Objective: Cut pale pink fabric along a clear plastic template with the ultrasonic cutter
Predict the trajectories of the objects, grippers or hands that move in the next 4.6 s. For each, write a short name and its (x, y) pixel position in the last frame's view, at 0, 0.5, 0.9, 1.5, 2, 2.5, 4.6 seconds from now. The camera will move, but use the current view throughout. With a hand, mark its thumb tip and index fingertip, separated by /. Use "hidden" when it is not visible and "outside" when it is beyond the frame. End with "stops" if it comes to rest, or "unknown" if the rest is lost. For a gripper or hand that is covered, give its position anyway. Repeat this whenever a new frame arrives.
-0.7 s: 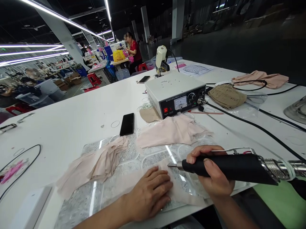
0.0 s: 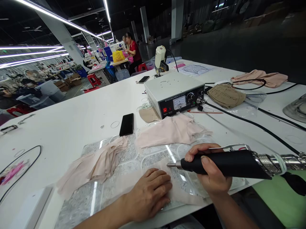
black-handled ultrasonic cutter: (224, 164) (223, 162) (228, 169) (235, 184) (260, 200) (274, 217) (236, 198)
left hand: (170, 200)/(173, 189) (172, 204)/(174, 190) (172, 206)/(176, 190) (172, 205)/(176, 190) (171, 205)/(174, 188) (174, 210)/(176, 189) (185, 227)/(183, 193)
right hand: (201, 154)/(201, 152) (202, 154)/(201, 151) (207, 159)/(205, 155) (214, 174)/(212, 170) (250, 190)/(243, 180) (262, 208)/(252, 197) (230, 193)/(229, 183)

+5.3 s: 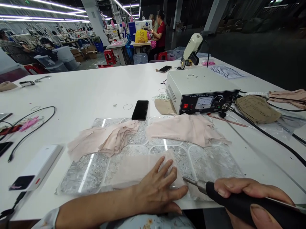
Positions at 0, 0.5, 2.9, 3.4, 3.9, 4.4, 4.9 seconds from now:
black-handled ultrasonic cutter: (253, 207) (249, 199) hidden hidden hidden (297, 210) (297, 216)
pale pink fabric piece: (150, 170) (150, 170) (136, 157) (156, 167) (158, 170) (158, 170) (157, 173)
left hand: (183, 218)/(187, 187) (182, 219)/(187, 187) (164, 137)/(165, 139) (165, 166)/(167, 165) (171, 184)/(181, 177) (174, 185)/(183, 180) (186, 177)/(195, 167)
right hand: (252, 201)/(249, 196) (242, 190)/(242, 183) unknown

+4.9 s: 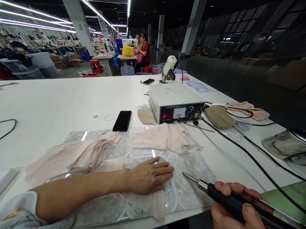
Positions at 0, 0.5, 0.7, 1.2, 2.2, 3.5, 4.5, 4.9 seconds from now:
black-handled ultrasonic cutter: (248, 211) (253, 213) (257, 218) (256, 219) (253, 214) (259, 219) (254, 213) (255, 213)
left hand: (165, 189)/(174, 177) (164, 189)/(174, 180) (164, 189)/(174, 182) (175, 171)/(176, 174) (178, 173)/(175, 175) stops
right hand: (243, 204)/(249, 195) (248, 204)/(252, 196) (250, 209)/(255, 199) (252, 212)/(255, 201) (252, 208)/(255, 202) (255, 210)/(258, 203) (247, 202)/(250, 194) (249, 202)/(252, 195)

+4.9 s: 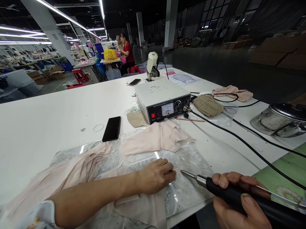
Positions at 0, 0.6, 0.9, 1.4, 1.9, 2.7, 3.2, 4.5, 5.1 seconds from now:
black-handled ultrasonic cutter: (250, 202) (251, 203) (248, 201) (244, 193) (239, 190) (236, 191) (225, 188) (228, 192) (226, 194)
left hand: (174, 176)/(173, 175) (175, 176)/(173, 176) (175, 177)/(173, 176) (175, 177)/(172, 175) (174, 177)/(172, 176) (166, 182)/(165, 181) stops
right hand: (242, 192)/(245, 184) (246, 196)/(245, 187) (239, 190)/(239, 185) (234, 185)/(237, 181) (227, 180)/(230, 178) (227, 182)/(231, 179) (216, 180)/(219, 178) (220, 184)/(221, 180) (216, 184)/(218, 182)

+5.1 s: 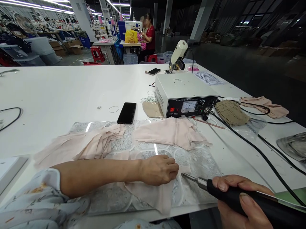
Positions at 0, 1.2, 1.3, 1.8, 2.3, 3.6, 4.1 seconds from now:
black-handled ultrasonic cutter: (252, 203) (269, 206) (274, 207) (294, 222) outside hidden (270, 215)
pale pink fabric piece: (144, 184) (139, 175) (138, 173) (140, 166) (138, 167) (133, 168) (131, 169)
left hand: (175, 174)/(172, 173) (164, 183)/(165, 181) (164, 179)/(164, 178) (170, 179)/(176, 175) (181, 192)/(187, 179) (181, 200)/(188, 180) (183, 201)/(186, 180)
right hand: (241, 191)/(243, 190) (248, 188)/(250, 182) (249, 190)/(252, 184) (265, 199)/(264, 194) (277, 213)/(273, 206) unknown

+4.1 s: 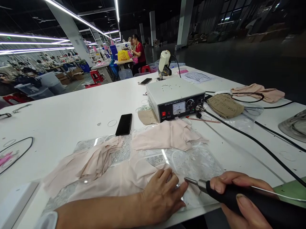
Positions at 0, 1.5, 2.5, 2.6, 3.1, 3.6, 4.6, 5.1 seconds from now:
black-handled ultrasonic cutter: (257, 204) (235, 190) (223, 182) (222, 182) (222, 180) (222, 179) (266, 216) (297, 214)
pale pink fabric piece: (131, 179) (130, 178) (130, 179) (130, 179) (130, 179) (130, 179) (141, 182) (147, 180)
left hand: (187, 205)/(187, 182) (187, 208)/(185, 183) (188, 209)/(184, 185) (187, 209)/(184, 185) (187, 208)/(185, 184) (187, 208)/(185, 184) (169, 168)/(170, 169) (166, 160)/(168, 158)
right hand: (235, 187)/(239, 186) (219, 177)/(222, 176) (207, 171)/(213, 171) (207, 170)/(212, 170) (207, 169)/(211, 169) (205, 168)/(209, 166) (238, 194)/(234, 188) (279, 195)/(269, 178)

